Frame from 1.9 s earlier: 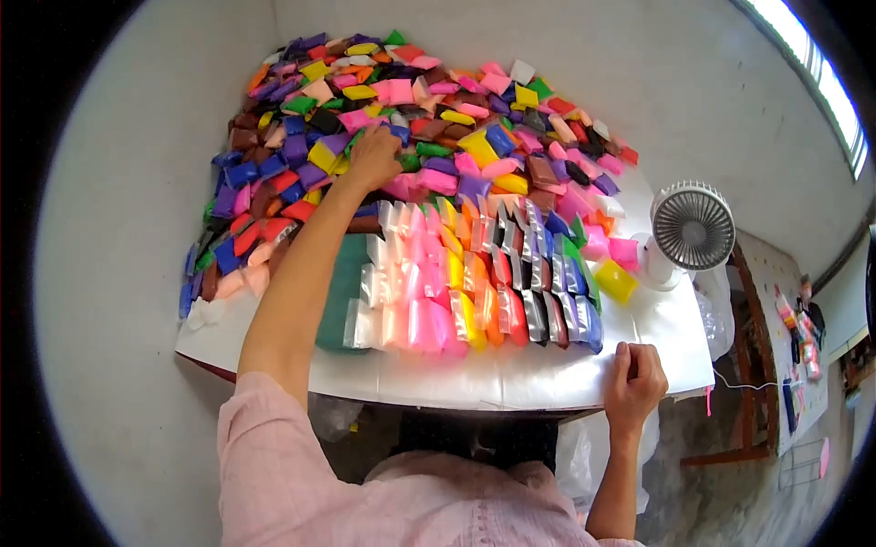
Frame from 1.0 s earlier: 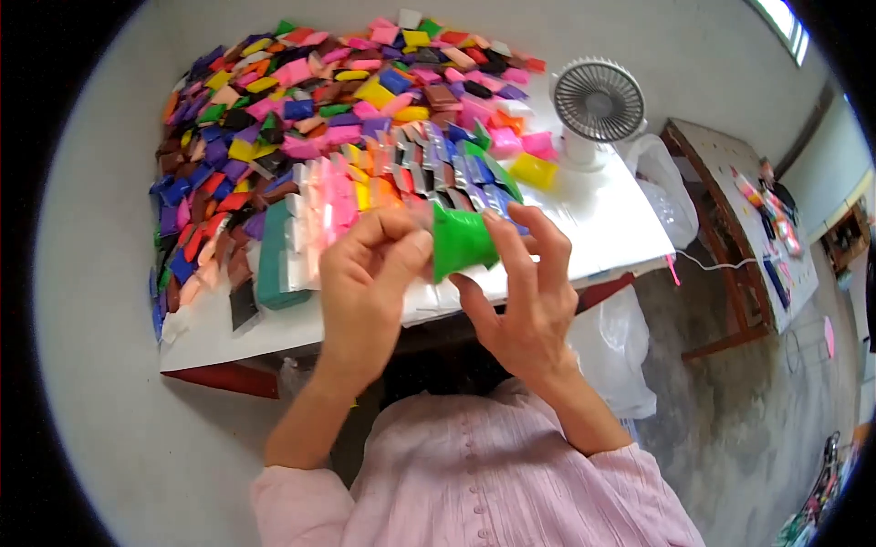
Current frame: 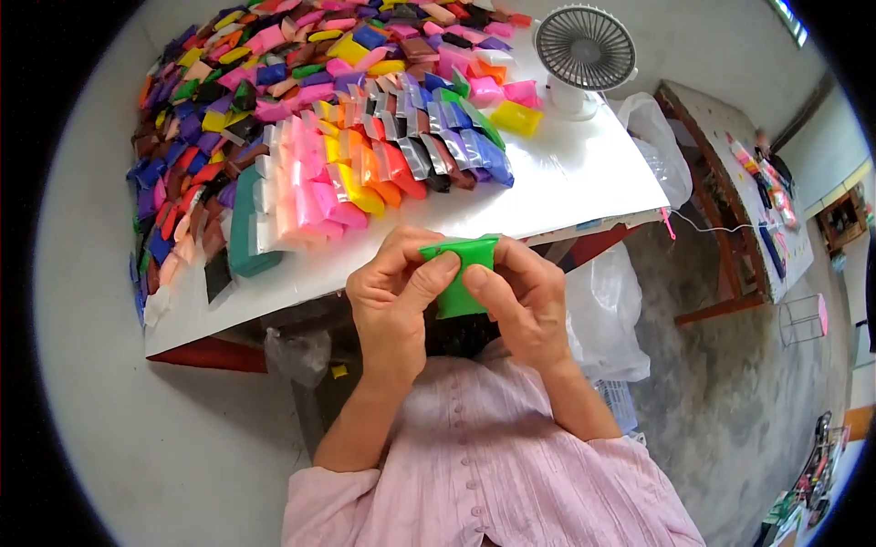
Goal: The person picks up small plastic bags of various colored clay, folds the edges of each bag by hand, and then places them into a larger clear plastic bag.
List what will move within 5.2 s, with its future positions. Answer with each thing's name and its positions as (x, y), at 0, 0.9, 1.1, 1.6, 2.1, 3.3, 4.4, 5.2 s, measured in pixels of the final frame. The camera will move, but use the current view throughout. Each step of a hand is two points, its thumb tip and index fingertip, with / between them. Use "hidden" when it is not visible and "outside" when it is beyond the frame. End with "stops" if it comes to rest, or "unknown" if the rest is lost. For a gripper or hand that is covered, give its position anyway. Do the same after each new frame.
small bag of green clay: (461, 275) (475, 272) (476, 273) (491, 257) (474, 253) (523, 215) (509, 147) (513, 153)
left hand: (451, 261)/(455, 251) (465, 256)/(466, 276) (464, 249)/(466, 272) (473, 287)/(462, 287) (459, 279)/(451, 276) (480, 239)/(481, 218) (463, 230)/(466, 214) (479, 246)/(488, 235)
right hand: (464, 275)/(474, 278) (502, 239)/(500, 273) (496, 248)/(488, 277) (499, 229)/(502, 272) (486, 285)/(511, 281) (526, 233)/(519, 217) (525, 175)/(532, 144) (642, 343)/(633, 349)

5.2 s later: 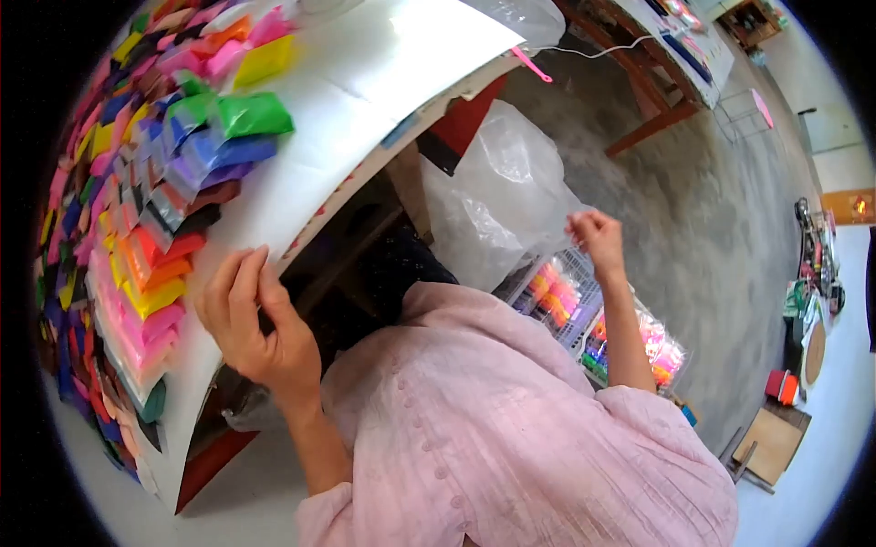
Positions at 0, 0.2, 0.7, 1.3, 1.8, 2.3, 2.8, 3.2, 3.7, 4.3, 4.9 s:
large translucent white plastic bag: (495, 194) (495, 194) (511, 183) (515, 187) (531, 204) (518, 196) (527, 195) (534, 203) (524, 214) stops
clear plastic packaging bag: hidden hidden hidden hidden hidden hidden hidden (606, 249) (640, 215) (588, 186) (533, 199)
left hand: (262, 269)/(261, 250) (355, 272)/(364, 245) (508, 272)/(489, 233) (457, 204)/(461, 195) (464, 188)/(465, 188) (476, 177)/(472, 179) (480, 190)/(471, 183) (458, 193)/(449, 191) (503, 228)/(485, 197) (484, 197)/(483, 199) (420, 214)/(432, 221)
right hand: (574, 214)/(566, 223) (554, 248)/(561, 254) (535, 205)/(539, 209) (536, 224)/(529, 226) (537, 197)/(539, 189) (472, 211)/(483, 207) (562, 161)/(561, 155) (599, 228)/(585, 216) (664, 219)/(634, 199) (620, 219)/(570, 216) (586, 202)/(620, 150)

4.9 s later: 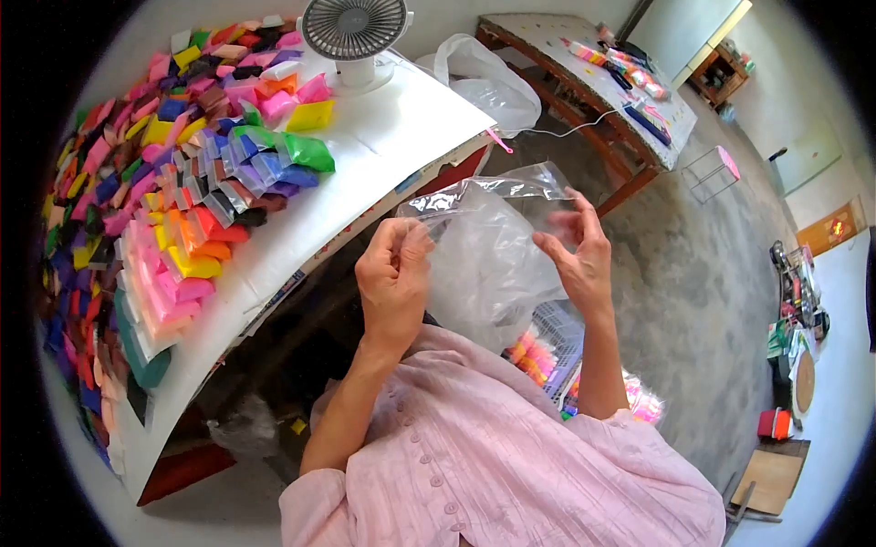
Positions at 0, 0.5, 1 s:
clear plastic packaging bag: (495, 230) (494, 241) (523, 208)
left hand: (421, 229)/(427, 237) (425, 216)/(433, 232) (482, 316)/(414, 232)
right hand: (537, 236)/(563, 198) (543, 219)/(578, 181) (572, 148)/(582, 164)

